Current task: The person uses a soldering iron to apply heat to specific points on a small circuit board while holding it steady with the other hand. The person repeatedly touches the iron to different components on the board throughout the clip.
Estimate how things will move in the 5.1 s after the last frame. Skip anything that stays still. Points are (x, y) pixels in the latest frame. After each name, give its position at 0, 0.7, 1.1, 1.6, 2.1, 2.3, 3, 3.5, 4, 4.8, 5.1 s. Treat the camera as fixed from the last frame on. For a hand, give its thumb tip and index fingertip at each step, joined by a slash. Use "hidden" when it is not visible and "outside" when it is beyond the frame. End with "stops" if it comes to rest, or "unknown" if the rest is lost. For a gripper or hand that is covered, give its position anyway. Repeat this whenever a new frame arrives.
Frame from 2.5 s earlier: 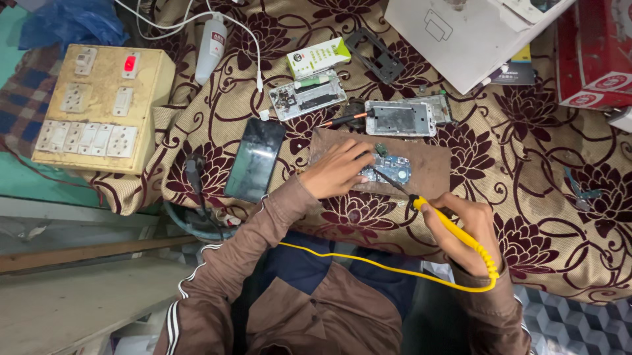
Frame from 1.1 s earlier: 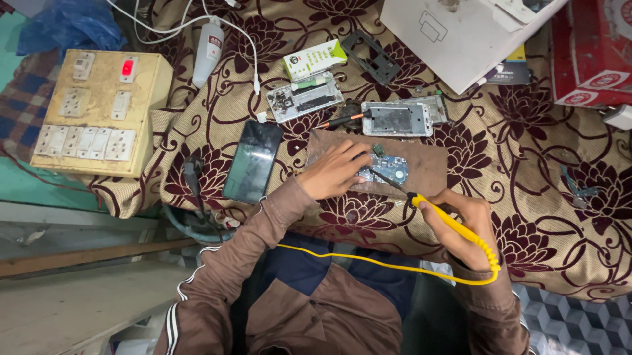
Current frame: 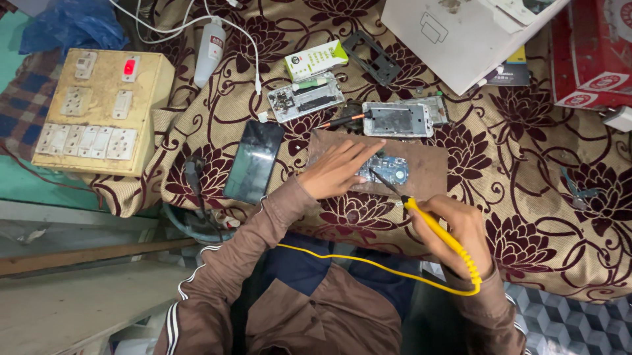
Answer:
yellow soldering iron: (421, 214) (419, 213) (403, 221) (401, 218) (405, 218) (402, 213) (422, 217) (427, 216) (430, 212) (438, 206) (435, 208)
right hand: (414, 216)/(420, 208) (414, 221)/(415, 211) (397, 221)/(404, 216) (395, 220)/(404, 219) (397, 217)/(403, 209) (394, 212)/(401, 208) (416, 218)/(419, 210) (420, 221)/(424, 206) (428, 219)/(428, 205) (439, 200)/(440, 203) (435, 205)/(437, 204)

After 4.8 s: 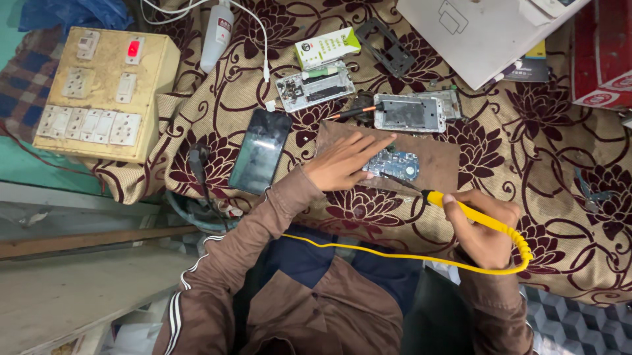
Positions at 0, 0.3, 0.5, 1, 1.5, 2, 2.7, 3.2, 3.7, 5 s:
yellow soldering iron: (446, 203) (444, 205) (443, 205) (442, 204) (443, 204) (438, 208) (440, 211) (436, 213) (439, 212) (441, 210)
right hand: (447, 197)/(448, 200) (444, 203)/(445, 202) (440, 202)/(443, 201) (444, 199)/(442, 206) (442, 200)/(443, 205) (434, 206)/(437, 206) (440, 208)/(444, 207) (434, 211)/(437, 211) (436, 210)/(440, 208) (440, 208)/(443, 205)

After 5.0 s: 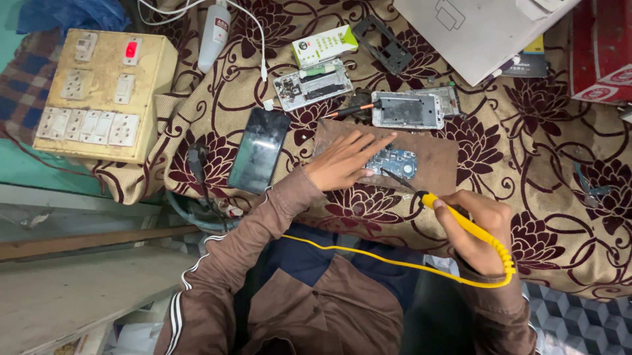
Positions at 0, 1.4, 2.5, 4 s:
yellow soldering iron: (440, 207) (448, 207) (453, 205) (451, 211)
right hand: (439, 205)/(442, 202) (447, 205)/(453, 203) (452, 201)/(458, 207) (447, 218)/(449, 208)

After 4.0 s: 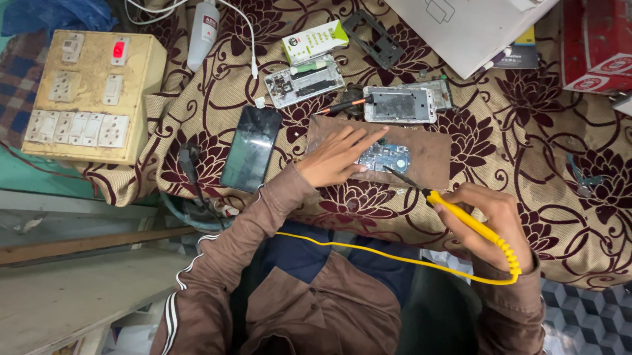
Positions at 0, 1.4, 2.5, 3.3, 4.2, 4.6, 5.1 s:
right hand: (441, 212)/(444, 201) (447, 208)/(446, 200) (446, 199)/(450, 200) (447, 211)/(451, 209) (444, 216)/(446, 203) (448, 217)/(447, 205) (448, 197)/(452, 202)

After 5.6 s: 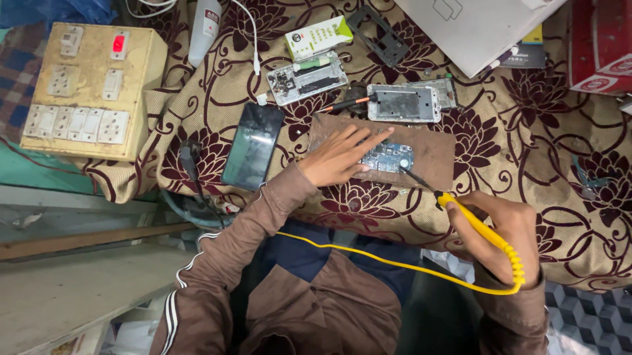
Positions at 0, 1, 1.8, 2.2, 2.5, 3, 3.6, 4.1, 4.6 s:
right hand: (455, 224)/(446, 205) (456, 221)/(447, 201) (454, 212)/(455, 208) (453, 206)/(455, 208) (455, 217)/(449, 203) (446, 207)/(454, 200) (441, 200)/(449, 194) (449, 198)/(459, 190) (444, 198)/(448, 192)

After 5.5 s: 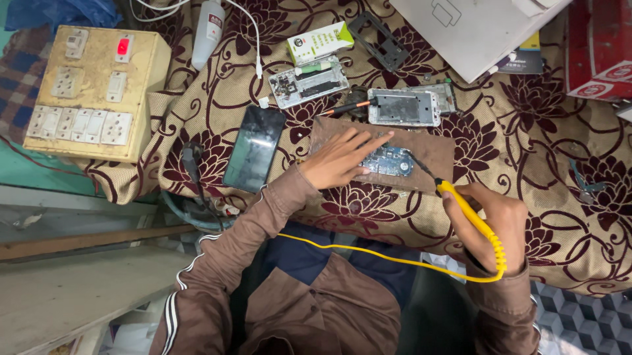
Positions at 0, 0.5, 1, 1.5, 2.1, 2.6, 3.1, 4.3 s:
yellow soldering iron: (454, 197) (449, 196) (454, 194) (458, 193) (446, 197) (440, 200) stops
right hand: (447, 196)/(451, 191) (442, 194)/(448, 190) (448, 195)/(453, 192) (452, 193)/(459, 190) (440, 198)/(444, 193) (434, 203)/(438, 196) (442, 203)/(439, 197) (436, 202)/(438, 199)

